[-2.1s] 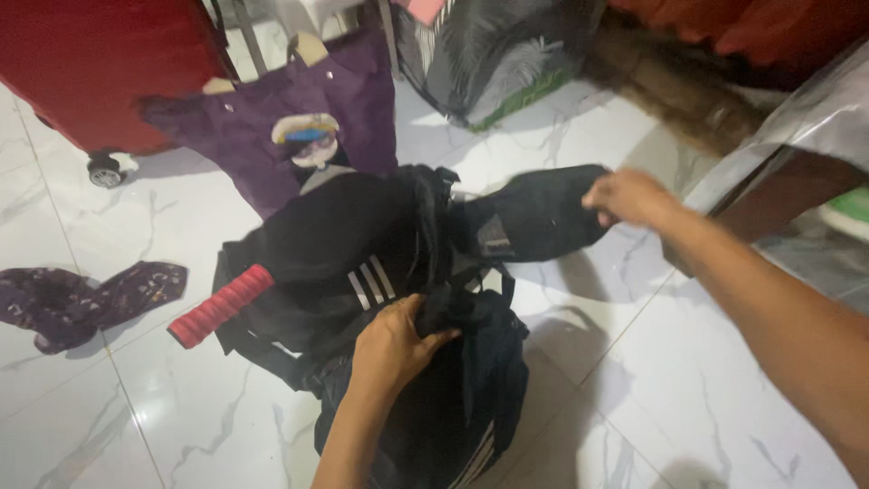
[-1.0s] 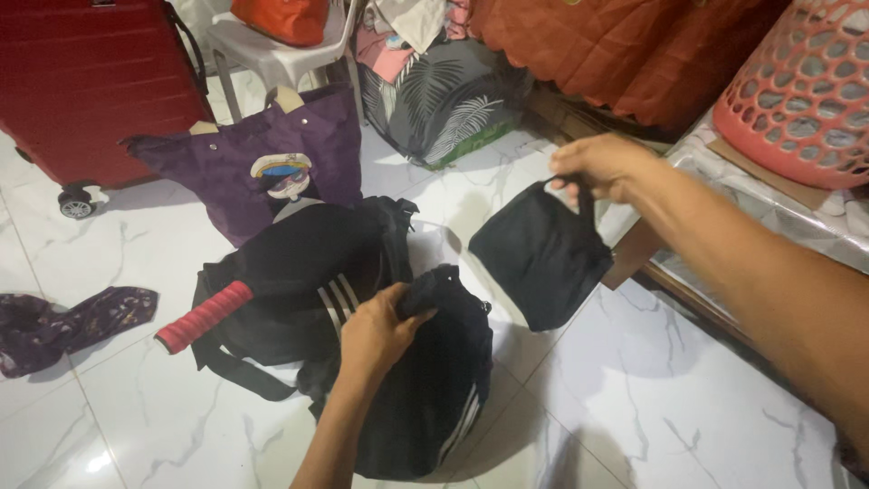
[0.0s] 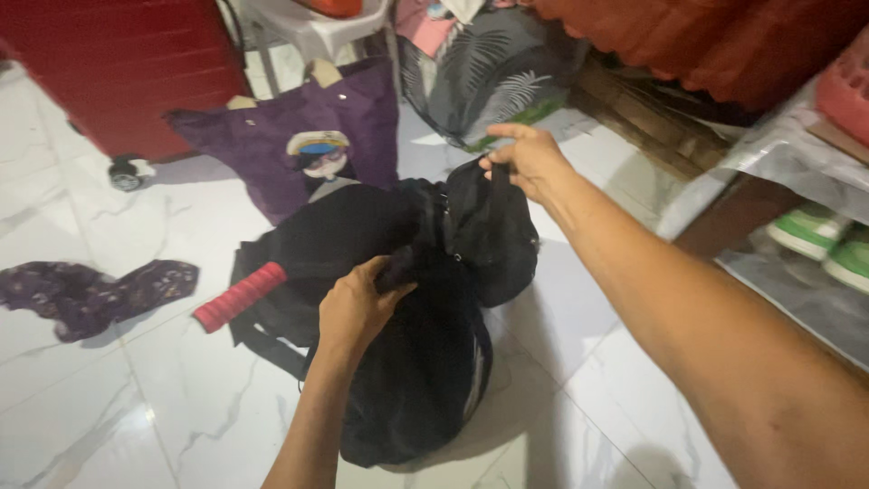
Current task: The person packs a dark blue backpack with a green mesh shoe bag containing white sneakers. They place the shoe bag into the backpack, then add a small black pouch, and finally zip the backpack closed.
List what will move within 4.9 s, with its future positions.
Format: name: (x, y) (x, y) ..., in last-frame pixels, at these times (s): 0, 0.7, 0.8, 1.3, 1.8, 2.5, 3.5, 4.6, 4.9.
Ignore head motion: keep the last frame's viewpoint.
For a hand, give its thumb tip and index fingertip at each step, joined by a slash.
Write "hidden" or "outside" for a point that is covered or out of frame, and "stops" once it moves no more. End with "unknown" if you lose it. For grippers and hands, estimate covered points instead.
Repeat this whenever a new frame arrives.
small black pouch: (492, 234) (485, 246) (482, 247) (465, 222) (458, 239) (486, 208) (458, 215) (499, 282) (499, 282)
dark blue drawstring backpack with white stripes: (411, 360) (390, 333) (386, 336) (379, 333) (373, 332) (369, 339) (372, 333) (349, 397) (349, 397)
left hand: (412, 284)/(387, 259) (405, 265)/(382, 231) (404, 269)/(381, 228) (367, 260)/(373, 222) (382, 266)/(369, 210) (371, 271)/(367, 232) (372, 271)/(363, 229) (372, 258)/(360, 225) (467, 221)/(472, 196)
right hand: (493, 154)/(486, 130) (451, 158)/(449, 135) (448, 167)/(447, 145) (459, 132)/(466, 104) (405, 182)/(407, 156) (501, 104)/(503, 82) (401, 185)/(411, 164) (450, 200)/(452, 188) (465, 158)/(448, 159)

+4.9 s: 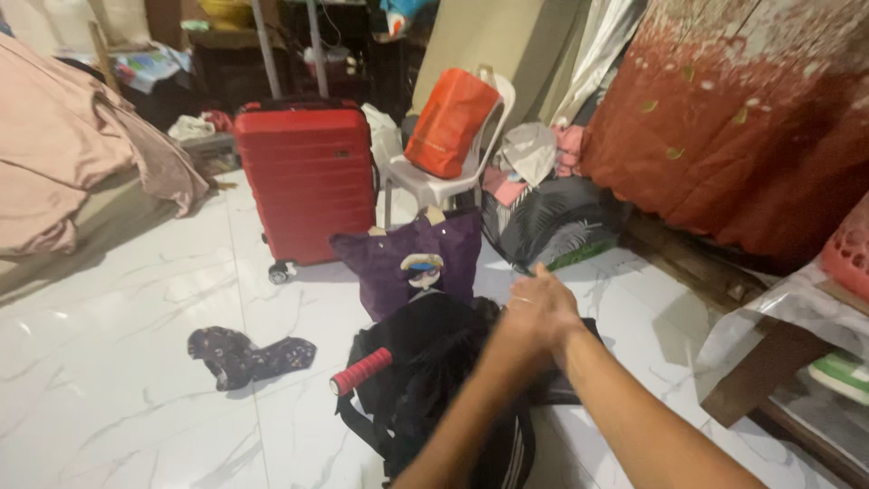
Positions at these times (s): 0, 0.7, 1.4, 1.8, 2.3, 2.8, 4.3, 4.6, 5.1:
dark blue drawstring backpack with white stripes: (458, 428) (458, 428) (458, 428) (458, 428) (458, 428) (458, 428) (458, 428) (468, 408) (473, 413)
left hand: (548, 311)/(552, 296) (620, 263)/(605, 238) (581, 248)/(596, 249) (584, 239)/(577, 221) (539, 222)/(536, 201) (592, 269)/(598, 238) (376, 300)/(375, 295) (393, 359)/(386, 349) (434, 385)/(429, 377)
right hand: (544, 271)/(530, 271) (606, 233)/(628, 212) (569, 271)/(602, 230) (572, 228)/(590, 208) (565, 237)/(530, 220) (577, 233)/(518, 238) (499, 319)/(499, 293) (488, 346)/(500, 309) (500, 353)/(498, 328)

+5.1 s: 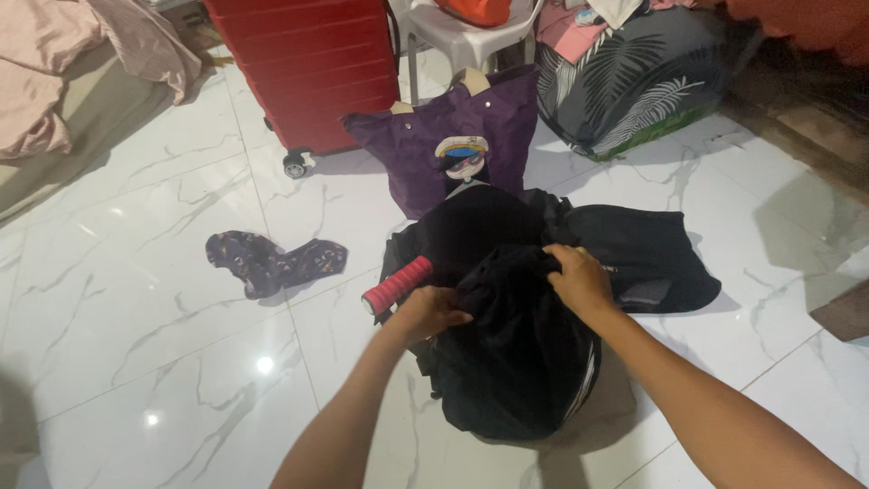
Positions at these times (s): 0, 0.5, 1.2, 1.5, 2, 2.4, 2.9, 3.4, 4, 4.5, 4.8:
small black pouch: (641, 258) (641, 258) (641, 258) (641, 258) (641, 258) (641, 258) (641, 258) (643, 249) (598, 246) (610, 249) (621, 250)
dark blue drawstring backpack with white stripes: (513, 348) (509, 343) (502, 377) (464, 395) (477, 394) (482, 384) (481, 384) (474, 382) (461, 386) (490, 364) (493, 363)
left hand: (466, 315)/(461, 305) (468, 290)/(450, 256) (480, 333)/(484, 309) (416, 328)/(411, 296) (452, 325)/(437, 262) (473, 309)/(472, 273) (477, 299)/(479, 271) (471, 314)/(464, 252) (442, 312)/(435, 280) (495, 272)/(495, 253) (495, 274)/(492, 249)
right hand: (547, 276)/(546, 245) (544, 261)/(544, 241) (556, 306)/(549, 285) (545, 322)/(545, 317) (559, 271)/(568, 245) (554, 271)/(566, 238) (575, 288)/(580, 260) (616, 256)/(610, 249) (568, 241)/(574, 228) (569, 258)/(570, 231) (570, 260)/(572, 232)

